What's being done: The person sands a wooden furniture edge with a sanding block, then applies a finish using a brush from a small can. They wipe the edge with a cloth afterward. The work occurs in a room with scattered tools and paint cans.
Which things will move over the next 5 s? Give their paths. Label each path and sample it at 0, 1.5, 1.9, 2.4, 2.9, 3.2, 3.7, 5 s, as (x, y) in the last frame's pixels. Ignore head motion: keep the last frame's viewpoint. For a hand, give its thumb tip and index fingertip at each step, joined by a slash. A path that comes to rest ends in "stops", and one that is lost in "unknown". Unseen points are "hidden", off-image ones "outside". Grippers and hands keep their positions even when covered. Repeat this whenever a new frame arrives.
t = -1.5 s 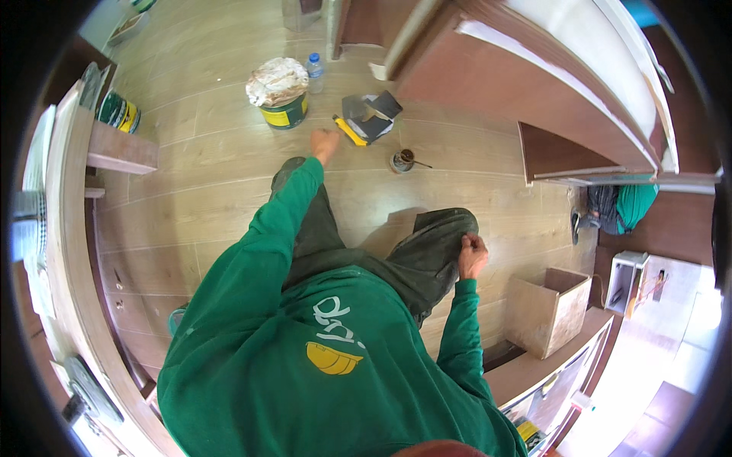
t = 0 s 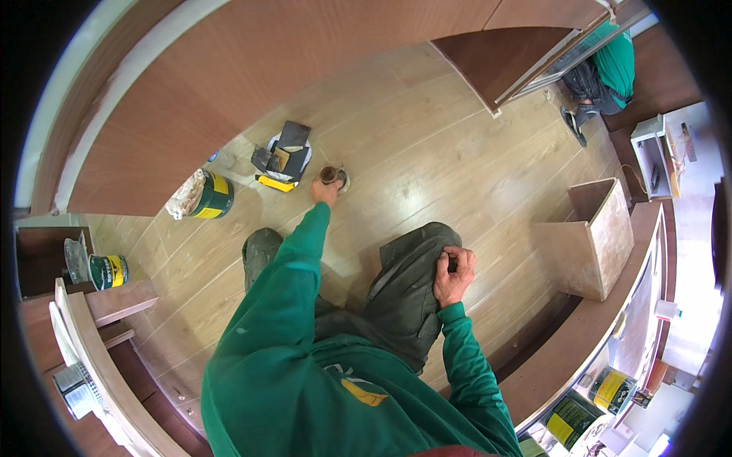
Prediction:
small can of brown finish: (334, 178) (214, 268) (204, 270) (192, 265) (194, 257) (202, 256) (211, 255) (197, 247)
long thin paintbrush: (339, 170) (233, 286) (168, 305) (174, 297) (177, 315) (184, 317) (205, 310) (241, 305)
left hand: (339, 182)/(328, 173) (251, 262)/(238, 240) (249, 259)/(229, 231) (236, 250)/(207, 219) (244, 242)/(210, 210) (250, 241)/(217, 207) (254, 241)/(224, 207) (238, 236)/(219, 214)
right hand: (444, 254)/(445, 250) (251, 298)/(262, 262) (216, 277)/(217, 260) (210, 267)/(211, 253) (216, 271)/(212, 257) (223, 271)/(220, 256) (239, 266)/(240, 252) (286, 292)/(278, 279)

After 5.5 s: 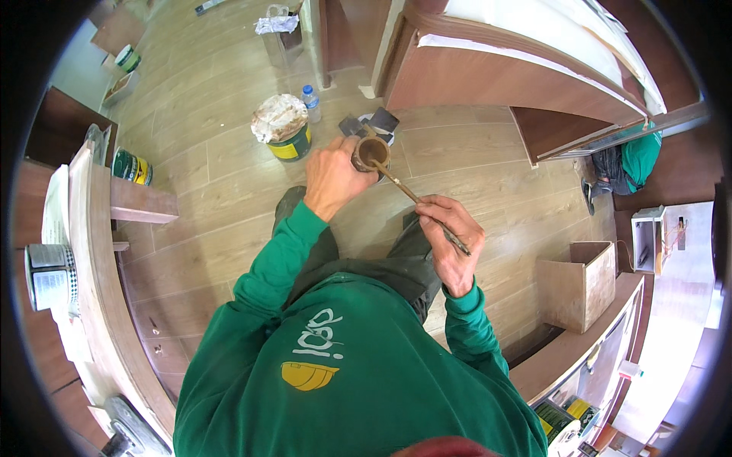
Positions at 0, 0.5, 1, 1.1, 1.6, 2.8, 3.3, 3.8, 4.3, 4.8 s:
small can of brown finish: (372, 154) (370, 156) (361, 154) (356, 153) (338, 169) stops
long thin paintbrush: (420, 202) (411, 199) (408, 204) (413, 208) (492, 145) (483, 151) (473, 152) (471, 157) (466, 161) (454, 168)
left hand: (372, 172)/(359, 145) (371, 174)/(356, 147) (364, 170)/(349, 145) (361, 168)/(346, 142) (346, 182)/(330, 156) (345, 186)/(330, 161) stops
right hand: (427, 219)/(424, 206) (422, 218)/(416, 208) (422, 226)/(417, 213) (428, 227)/(424, 215) (505, 183)/(508, 159) (494, 181)/(498, 157) (484, 183)/(487, 159) (480, 185)/(483, 162) (473, 186)/(474, 166) (463, 190)/(464, 172)

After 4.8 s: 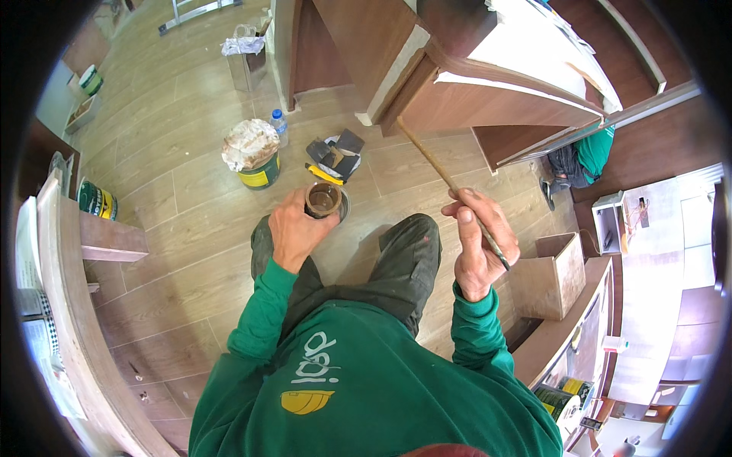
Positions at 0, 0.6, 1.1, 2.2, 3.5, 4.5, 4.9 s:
long thin paintbrush: (454, 190) (449, 193) (444, 191) (401, 208) (402, 195) (428, 172) (428, 164)
right hand: (463, 208)/(463, 193) (451, 211)/(451, 196) (450, 208)/(448, 193) (408, 232)/(406, 211) (401, 210)/(401, 191) (421, 202)/(432, 174) (422, 198)/(432, 170)

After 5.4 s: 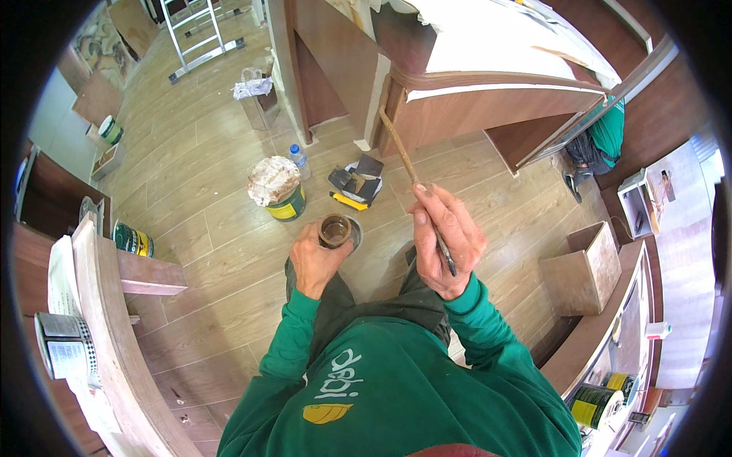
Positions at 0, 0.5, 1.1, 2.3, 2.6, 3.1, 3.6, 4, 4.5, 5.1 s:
small can of brown finish: (338, 231) (338, 231) (337, 232) (335, 231) (335, 230) (335, 230) (338, 229) (348, 227) (406, 232) (452, 211)
long thin paintbrush: (417, 185) (421, 167) (416, 183) (413, 190) (409, 194) (403, 201) (401, 208) (406, 227) (413, 241) hidden
right hand: (420, 213)/(422, 187) (425, 201)/(427, 172) (421, 211)/(421, 186) (417, 215)/(418, 190) (410, 217)/(411, 193) (410, 221)/(405, 201) (406, 229)/(403, 206) (417, 243)/(414, 229) (422, 236)/(415, 237) (460, 249)/(464, 245)

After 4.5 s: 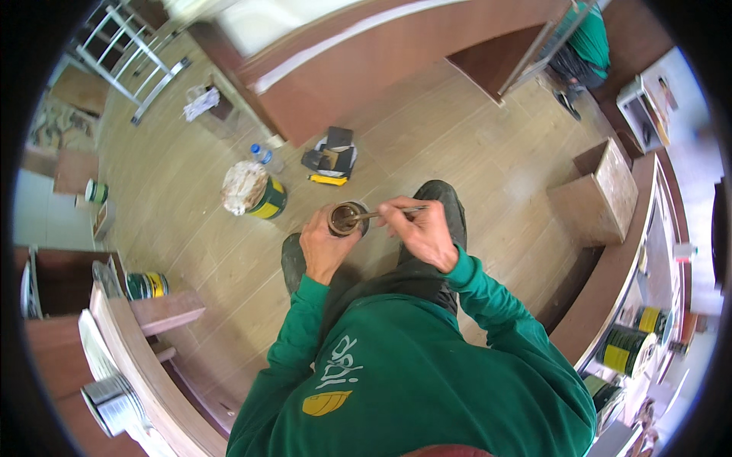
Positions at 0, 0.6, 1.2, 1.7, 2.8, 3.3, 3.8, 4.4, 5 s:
small can of brown finish: (347, 219) (410, 172) (415, 135) (406, 132) stops
long thin paintbrush: (383, 213) hidden hidden hidden (418, 122) stops
stained white cloth: (244, 187) (244, 187) (244, 187) (244, 187) (244, 187) (244, 187) (244, 187) (246, 178) (241, 171)
dark grey sanding pad: (340, 137) (340, 137) (340, 137) (340, 137) (320, 127) (324, 148) (339, 162) stops
left hand: (357, 226)/(339, 205) (389, 188)/(377, 175) (396, 145)/(381, 138) (395, 147)/(381, 140) (321, 132)/(298, 131) (323, 163)/(301, 147) (310, 213)/(289, 198) (254, 193)/(245, 185) (239, 178)/(237, 179)
right hand: (383, 210)/(380, 210) (450, 201)/(455, 196) (451, 216)/(478, 209) (449, 223)/(479, 210) (455, 220)/(486, 205) unknown

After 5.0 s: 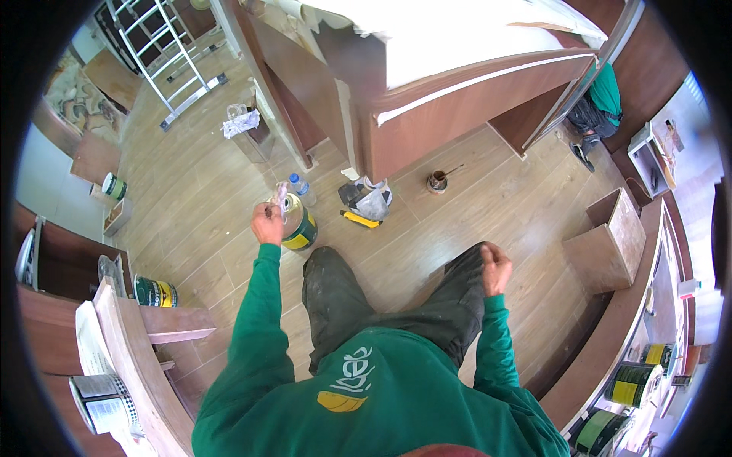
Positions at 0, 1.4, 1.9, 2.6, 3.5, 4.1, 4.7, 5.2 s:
stained white cloth: (279, 200) (343, 244) (348, 261) (343, 260) (350, 201) (355, 234) (323, 308) (320, 317)
left hand: (274, 207)/(272, 208) (336, 228)/(337, 222) (348, 228)/(349, 217) (321, 211)/(326, 204) (349, 133)/(343, 127) (350, 153)/(339, 161) (324, 264)/(320, 266) (317, 274)/(316, 277)
right hand: (484, 248)/(486, 244) (369, 222)/(369, 217) (366, 237)/(355, 245) (377, 239)/(360, 249) (389, 259)/(387, 265) (389, 269)/(391, 271) (398, 271)/(398, 272) (437, 251)/(438, 248)

